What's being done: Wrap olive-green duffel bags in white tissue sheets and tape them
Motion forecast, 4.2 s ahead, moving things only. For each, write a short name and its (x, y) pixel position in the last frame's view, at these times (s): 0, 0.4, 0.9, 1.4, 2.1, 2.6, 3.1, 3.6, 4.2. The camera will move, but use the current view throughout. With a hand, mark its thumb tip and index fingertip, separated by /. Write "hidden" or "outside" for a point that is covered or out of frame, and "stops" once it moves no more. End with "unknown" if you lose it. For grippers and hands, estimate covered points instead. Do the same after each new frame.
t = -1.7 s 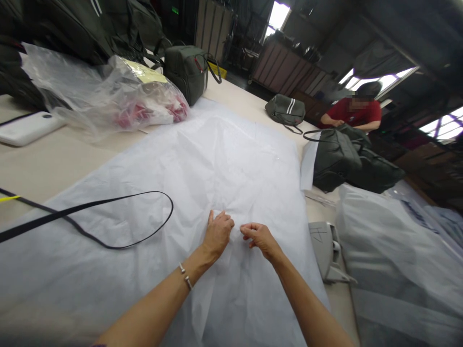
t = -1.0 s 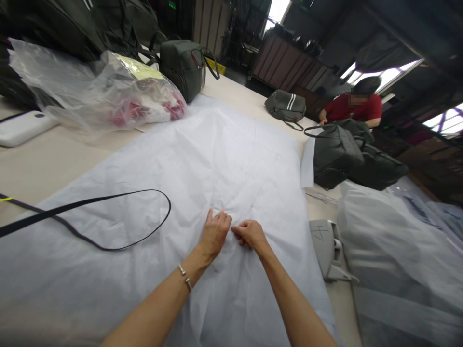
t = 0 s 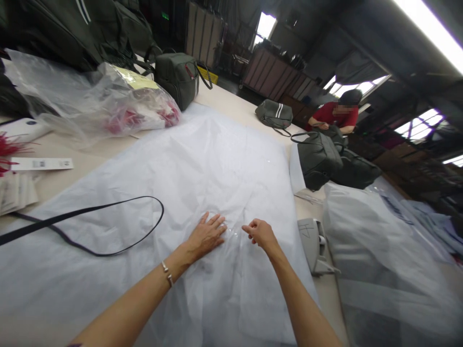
left hand: (222, 239)/(227, 228) (225, 226)/(234, 215) (234, 217)/(233, 198) (239, 194)/(237, 177) (226, 203)/(228, 191) (171, 255)/(179, 225) outside/(140, 295) outside/(182, 333) outside
right hand: (241, 227)/(246, 231) (244, 215)/(246, 209) (233, 192)/(238, 185) (252, 189)/(257, 179) (254, 218)/(264, 204) (223, 275)/(221, 256) unknown

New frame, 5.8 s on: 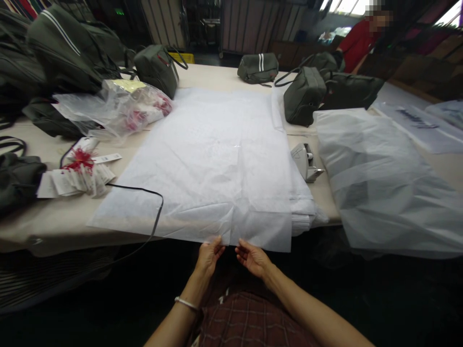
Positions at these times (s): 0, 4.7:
left hand: (221, 237)/(218, 238) (222, 203)/(221, 201)
right hand: (239, 240)/(242, 244) (306, 159)/(306, 155)

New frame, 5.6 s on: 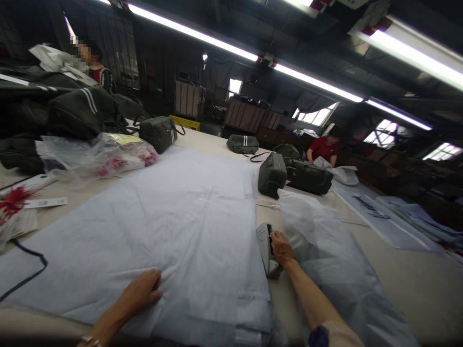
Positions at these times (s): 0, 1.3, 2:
small tape roll with black core: (271, 236) (191, 269) (168, 280)
left hand: (156, 293)/(155, 290) (191, 277)/(193, 271) (162, 285)/(182, 276)
right hand: (274, 244)/(269, 240) (185, 284)/(193, 265) (175, 286)/(187, 276)

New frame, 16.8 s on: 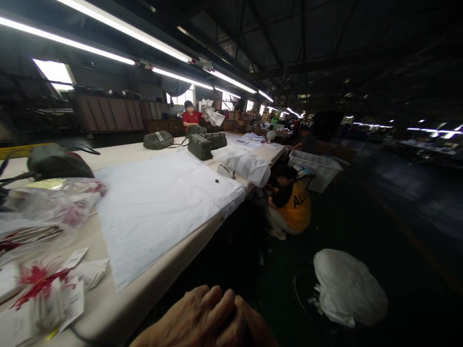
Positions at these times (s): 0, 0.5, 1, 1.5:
dark bottle with metal lid: hidden hidden (213, 274) (222, 244)

